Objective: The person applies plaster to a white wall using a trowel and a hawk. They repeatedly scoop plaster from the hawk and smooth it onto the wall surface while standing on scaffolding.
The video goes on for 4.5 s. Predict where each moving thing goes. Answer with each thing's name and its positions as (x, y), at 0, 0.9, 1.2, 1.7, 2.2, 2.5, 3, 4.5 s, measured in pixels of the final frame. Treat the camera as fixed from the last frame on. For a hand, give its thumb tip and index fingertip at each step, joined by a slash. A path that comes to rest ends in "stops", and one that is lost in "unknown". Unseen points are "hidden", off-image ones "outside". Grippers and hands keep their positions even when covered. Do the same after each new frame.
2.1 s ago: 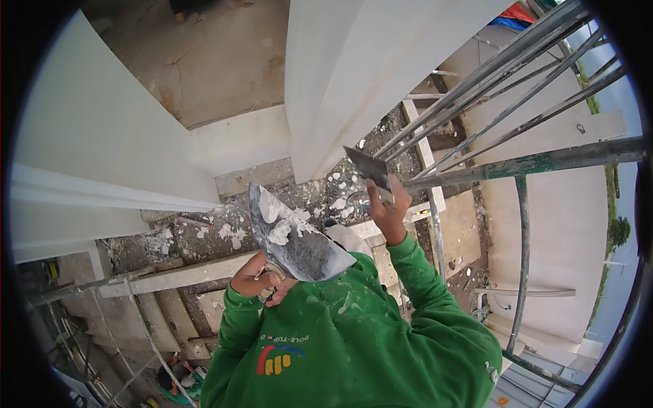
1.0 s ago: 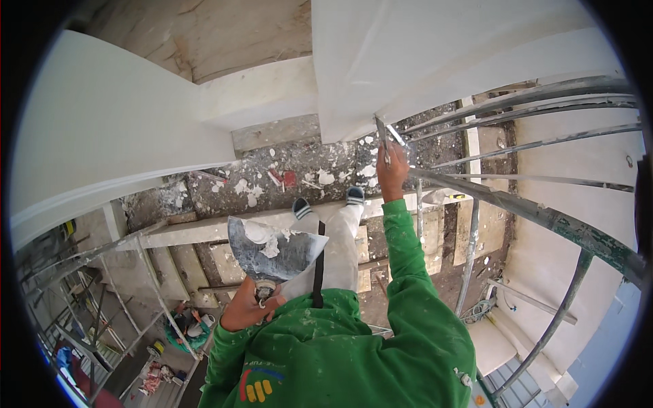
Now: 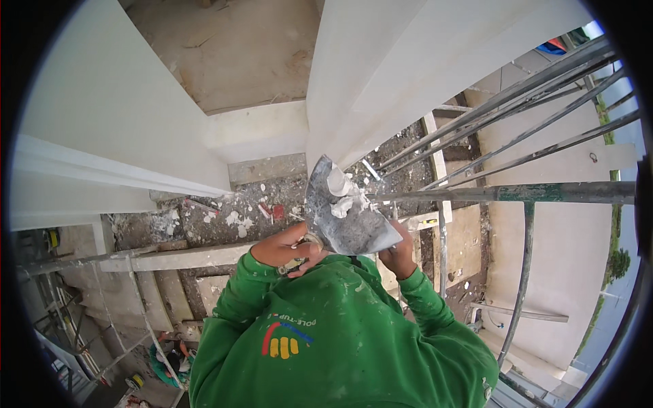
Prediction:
wide putty knife with handle: (339, 217) (322, 258) (369, 267) (314, 230) (247, 247) (205, 216) (210, 188) (296, 253)
small rectangular metal scraper: (363, 184) (385, 199) (377, 223) (335, 219) (309, 189) (259, 234) (243, 248) (359, 171)
left hand: (316, 247)/(326, 237) (319, 289)/(310, 264) (361, 297)/(362, 275) (333, 249)/(327, 238) (260, 269)/(252, 256) (246, 238)/(205, 216) (239, 223)/(201, 194) (293, 278)/(290, 280)
right hand: (382, 235)/(379, 222) (391, 205)/(395, 187) (362, 219)/(354, 200) (356, 231)/(346, 220) (315, 188)/(314, 180) (271, 236)/(262, 224) (260, 261)/(245, 250) (367, 173)/(363, 174)

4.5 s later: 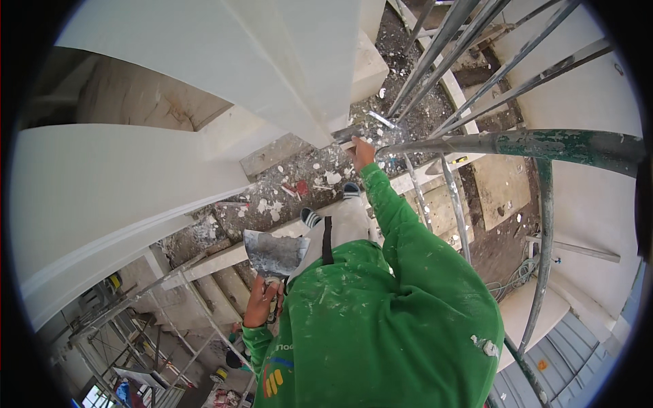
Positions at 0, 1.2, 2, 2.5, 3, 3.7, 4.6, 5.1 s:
wide putty knife with handle: (274, 258) (276, 245) (266, 251) (250, 234) (256, 211) (248, 201) (282, 277) (256, 227)
small rectangular metal scraper: (346, 137) (343, 161) (344, 126) (344, 102) (357, 36) (356, 150) (342, 99) outside
left hand: (275, 283)/(275, 284) (276, 272)/(281, 265) (279, 272)/(280, 268) (261, 259)/(262, 250) (257, 243)/(262, 239) (252, 235)/(254, 228) (294, 280)/(282, 279) (268, 237)/(261, 232)
right hand: (354, 137)/(352, 139) (351, 174)/(349, 166) (351, 126)/(351, 125) (354, 97)/(352, 93) (393, 54)/(385, 44) (367, 152)/(367, 152) (354, 94)/(352, 88) outside

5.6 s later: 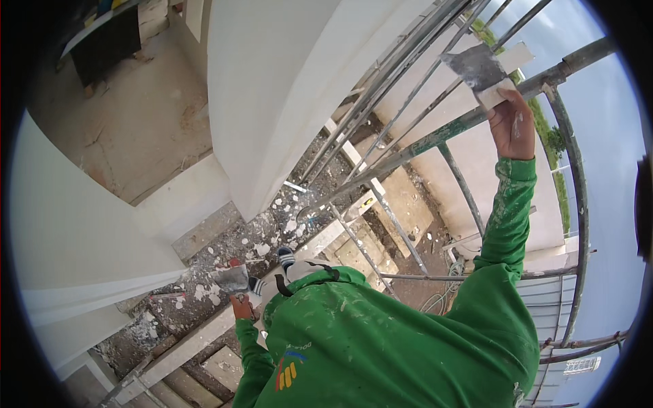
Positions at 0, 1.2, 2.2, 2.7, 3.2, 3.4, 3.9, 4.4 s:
wide putty knife with handle: (233, 282) (278, 211) (253, 219) (247, 233) (244, 245) (247, 244) (247, 247) (250, 236)
small rectangular metal scraper: (480, 73) outside (414, 3) (335, 97) (317, 168) (297, 188) (289, 175) (335, 105)
left hand: (245, 297)/(237, 295) (292, 230)/(284, 216) (260, 251)/(261, 250) (252, 258)/(248, 253) (250, 269)/(247, 262) (253, 268)/(248, 258) (259, 271)/(253, 264) (255, 264)/(249, 269)
right hand: (509, 88)/(497, 79) outside (417, 30)/outside (338, 112)/(333, 96) (315, 180)/(315, 172) (301, 187)/(300, 187) (293, 174)/(292, 174) (351, 96)/(341, 98)

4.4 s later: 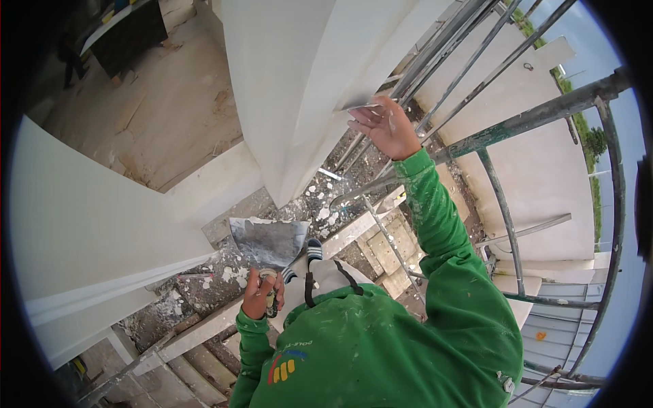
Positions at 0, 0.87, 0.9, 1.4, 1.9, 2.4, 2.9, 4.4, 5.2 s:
wide putty knife with handle: (268, 247) (264, 240) (269, 240) (267, 245) (301, 257) (257, 224) (274, 227) (282, 249) (285, 252)
small rectangular metal scraper: (360, 107) hidden hidden (478, 37) (349, 286) (515, 49) outside hidden hidden
left hand: (272, 276)/(266, 279) (261, 270)/(260, 271) (264, 270)/(263, 270) (264, 276)/(263, 276) (255, 259)/(287, 279) (263, 274)/(256, 231) (292, 273)/(277, 239) (296, 290)/(287, 263) (299, 290)/(293, 278)

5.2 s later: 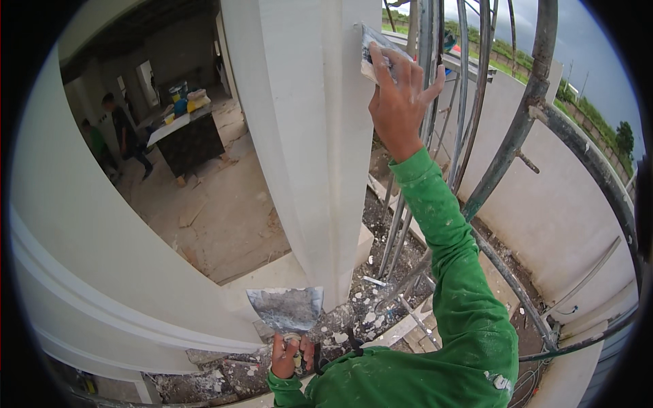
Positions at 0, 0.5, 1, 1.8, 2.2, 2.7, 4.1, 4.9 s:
wide putty knife with handle: (288, 312) (288, 309) (290, 304) (302, 306) (269, 332) (265, 339) (272, 314) (262, 321)
small rectangular metal scraper: (381, 55) (377, 54) (401, 62) (435, 270) (359, 281) (349, 272) hidden (273, 338)
left hand: (294, 339)/(293, 332) (296, 337)/(289, 330) (295, 332)/(293, 324) (297, 332)/(298, 312) (275, 356)/(270, 340) (274, 361)/(270, 349) (268, 338)/(269, 335) (240, 330)/(263, 334)
right hand: (387, 79)/(374, 47) (386, 78)/(372, 50) (409, 91)/(403, 60) (444, 266)/(440, 273) (366, 278)/(366, 278) (355, 266)/(352, 265) outside (272, 361)/(263, 341)

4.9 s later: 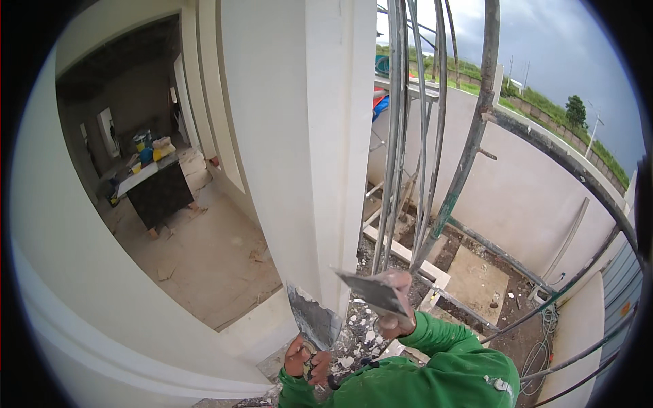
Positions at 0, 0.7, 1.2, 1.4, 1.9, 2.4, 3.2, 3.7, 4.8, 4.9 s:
wide putty knife with handle: (315, 324) (342, 294) (255, 302) (343, 311) (260, 325) (217, 331) (212, 348) (223, 346) (236, 331) (236, 330)
small rectangular metal scraper: (374, 294) (362, 233) (364, 264) (377, 243) (351, 277) (285, 358) (283, 363) (329, 307) (308, 382) (312, 384)
left hand: (294, 340)/(319, 336) (346, 321)/(327, 311) (311, 306)/(276, 306) (353, 336)/(347, 334) (322, 358)/(283, 346) (261, 346)/(200, 348) (254, 365)/(198, 366) (266, 371)/(230, 354) (263, 372)/(224, 352) (265, 372)/(224, 352)
right hand: (371, 324)/(374, 292) (374, 245)/(366, 244) (367, 268)/(363, 259) (370, 225)/(365, 227) (348, 276)/(346, 259) (316, 368)/(282, 368) (316, 372)/(278, 371) (331, 301)/(338, 292) (326, 397)/(314, 398) (328, 401)/(317, 402)

